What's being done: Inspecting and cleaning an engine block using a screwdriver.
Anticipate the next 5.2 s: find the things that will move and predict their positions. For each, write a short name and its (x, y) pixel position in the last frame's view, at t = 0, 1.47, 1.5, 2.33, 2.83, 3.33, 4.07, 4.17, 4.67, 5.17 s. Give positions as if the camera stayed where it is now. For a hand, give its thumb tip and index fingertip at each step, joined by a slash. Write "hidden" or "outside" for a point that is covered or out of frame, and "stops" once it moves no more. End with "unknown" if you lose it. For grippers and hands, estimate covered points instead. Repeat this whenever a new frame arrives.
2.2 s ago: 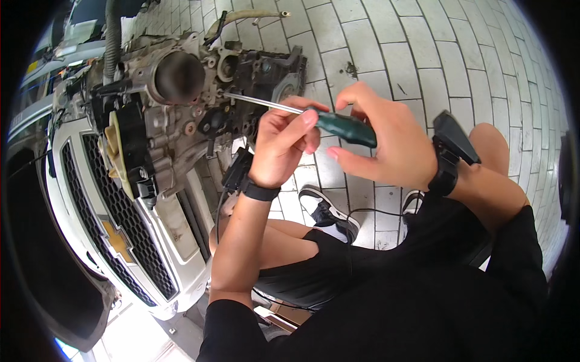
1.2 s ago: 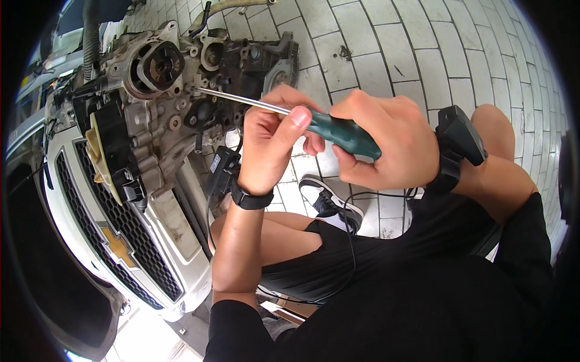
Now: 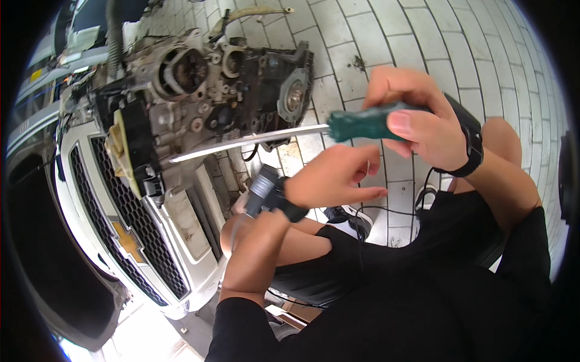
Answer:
green-handled screwdriver: (326, 128) (242, 161) (242, 160) (63, 204) (99, 199) (112, 149) (127, 125) (124, 122) (116, 117) (107, 112)
left hand: (378, 191)/(369, 170) (298, 212)/(285, 207) (293, 217)/(281, 212) (119, 241)/(106, 229) (140, 201)/(129, 188) (155, 196)/(142, 184) (158, 192)/(141, 190) (156, 192)/(139, 190) (127, 245)/(123, 247) (137, 222)/(132, 214)
right hand: (389, 125)/(375, 121) (266, 187)/(242, 165) (265, 184)/(242, 163) unknown

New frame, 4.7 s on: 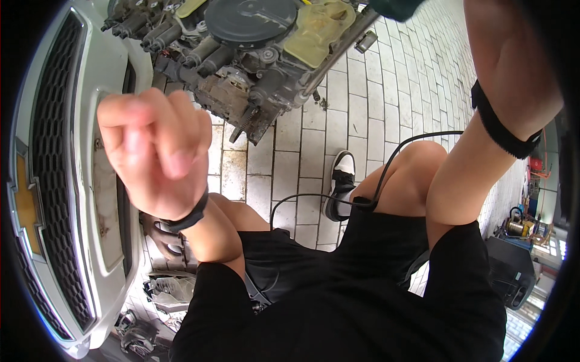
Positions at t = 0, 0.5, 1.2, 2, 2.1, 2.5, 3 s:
green-handled screwdriver: (356, 7) (370, 3) (360, 15) (377, 8) (374, 6) (404, 17) (418, 12)
left hand: (126, 140)/(119, 135) (200, 101)/(213, 78) (212, 86)/(213, 68) (182, 94)/(189, 71) (177, 95)/(185, 72) (171, 93)/(183, 66) (178, 92)/(183, 71)

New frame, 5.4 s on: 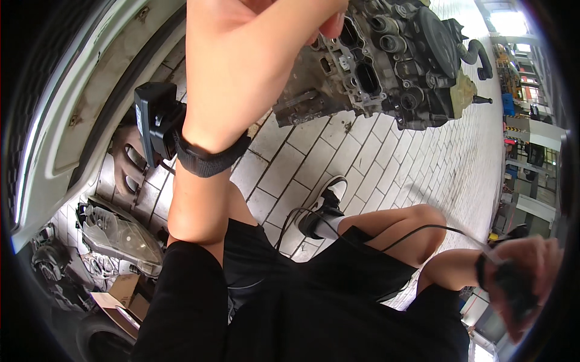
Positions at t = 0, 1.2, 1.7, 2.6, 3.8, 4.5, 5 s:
green-handled screwdriver: (485, 249) (351, 181) (335, 180) (325, 136) (325, 117) (327, 106) (337, 105)
left hand: outside (341, 164)/(320, 159) (324, 272)/(312, 207) (264, 247)/(259, 149) (238, 239)/(250, 123) (244, 236)/(218, 106) (248, 197)/(182, 88)

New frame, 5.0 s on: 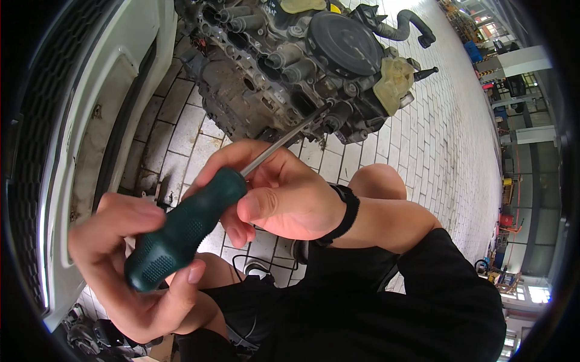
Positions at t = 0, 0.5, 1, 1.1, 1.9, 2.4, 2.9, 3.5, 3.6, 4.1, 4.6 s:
green-handled screwdriver: (241, 175) (240, 176) (240, 177) (238, 180) (214, 146) (212, 150) (208, 145) (211, 143) (211, 142) (217, 141) (213, 147)
left hand: (195, 268)/(129, 207) (203, 247)/(150, 207) (203, 256)/(150, 215) (191, 265)/(140, 206) (164, 242)/(125, 184) (157, 251)/(117, 186) (152, 229)/(119, 177) (148, 239)/(105, 194) (143, 232)/(104, 192) (149, 241)/(106, 191) (150, 241)/(101, 192)
right hand: (243, 205)/(200, 178) (237, 206)/(203, 180) (238, 217)/(203, 180) (234, 213)/(199, 175) (219, 150)/(167, 163) (212, 158)/(165, 169) (199, 174)/(160, 147) (205, 166)/(172, 148) (204, 160)/(170, 142) (210, 152)/(176, 144) (206, 156)/(177, 154)

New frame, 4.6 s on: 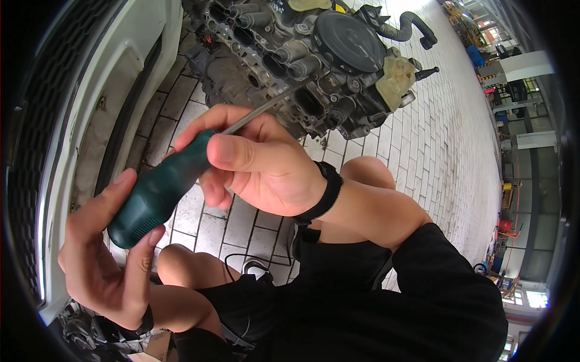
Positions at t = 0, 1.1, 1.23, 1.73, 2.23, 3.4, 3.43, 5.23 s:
green-handled screwdriver: (221, 134) (223, 129) (227, 131) (225, 133) (222, 131) (223, 157) (226, 154) (222, 117)
left hand: (153, 227)/(106, 174) (156, 220)/(112, 161) (163, 222)/(124, 185) (164, 218)/(135, 186) (166, 204)/(136, 183) (198, 199)/(173, 188) (200, 197)/(176, 186) (183, 155)/(166, 141)
right hand: (215, 142)/(185, 140) (208, 158)/(178, 133) (210, 152)/(181, 127) (210, 152)/(183, 133) (212, 149)/(184, 129) (221, 128)/(208, 158) (222, 128)/(211, 156) (227, 104)/(212, 107)

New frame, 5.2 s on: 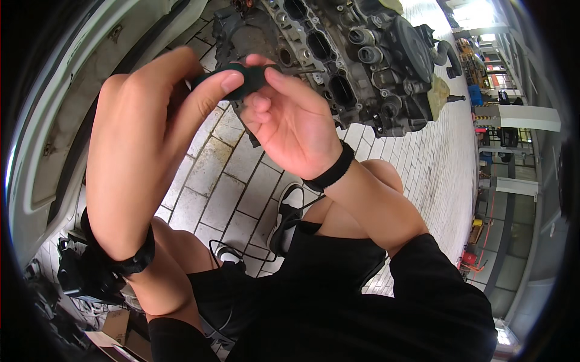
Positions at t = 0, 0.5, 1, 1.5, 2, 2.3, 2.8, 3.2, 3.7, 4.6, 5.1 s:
green-handled screwdriver: (270, 74) (272, 74) (274, 74) (263, 87) (258, 93) (255, 97) (258, 99) (259, 97) (263, 97) (256, 146) (251, 113)
left hand: (210, 104)/(194, 82) (225, 90)/(200, 71) (235, 84)/(201, 72) (207, 125)/(205, 82) (206, 124)/(202, 91) (198, 127)/(197, 99) (199, 138)/(198, 107) (201, 141)/(206, 110) (210, 138)/(217, 103) (245, 147)/(219, 126) (272, 119)/(249, 120)
right hand: (276, 64)/(258, 62) (277, 68)/(261, 59) (278, 67)/(263, 58) (264, 81)/(251, 80) (257, 82)/(247, 86) (253, 85)/(239, 89) (244, 101)/(239, 98) (246, 94)/(241, 99) (246, 95)/(240, 104) (220, 203)/(216, 176) (248, 172)/(272, 142)

